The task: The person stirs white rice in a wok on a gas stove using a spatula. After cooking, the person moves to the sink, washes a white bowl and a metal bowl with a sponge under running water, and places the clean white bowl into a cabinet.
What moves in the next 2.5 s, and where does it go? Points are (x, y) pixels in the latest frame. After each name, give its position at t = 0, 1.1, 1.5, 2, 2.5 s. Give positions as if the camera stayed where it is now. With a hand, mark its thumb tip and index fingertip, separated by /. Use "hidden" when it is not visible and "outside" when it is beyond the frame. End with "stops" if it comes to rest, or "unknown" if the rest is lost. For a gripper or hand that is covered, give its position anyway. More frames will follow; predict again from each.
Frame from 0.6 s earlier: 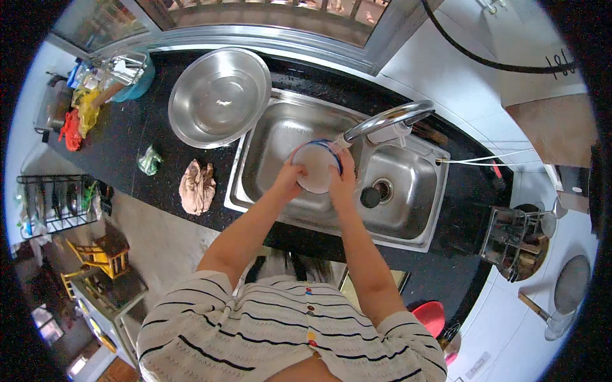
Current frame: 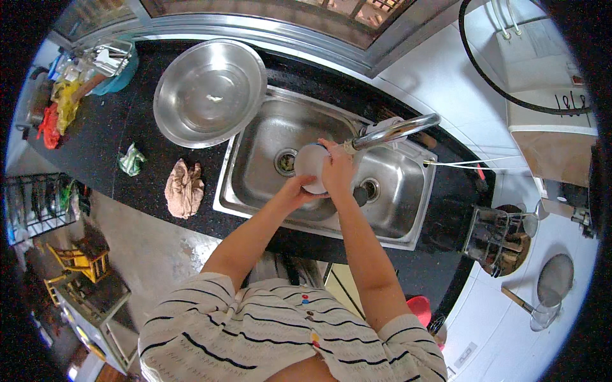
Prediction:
white bowl with blue flower pattern: (315, 168) (316, 182) (315, 180) (321, 197) (332, 188)
chrome faucet handle: (424, 139) (424, 139) (411, 139) (415, 125) (415, 125)
left hand: (314, 176)/(318, 167) (308, 184)/(313, 182) (306, 189)/(315, 189) (315, 205)/(324, 202) (317, 196)/(338, 197)
right hand: (328, 159)/(322, 142) (395, 158)/(392, 152) (422, 146)/(411, 139) (319, 185)/(314, 167) (325, 157)/(324, 154)

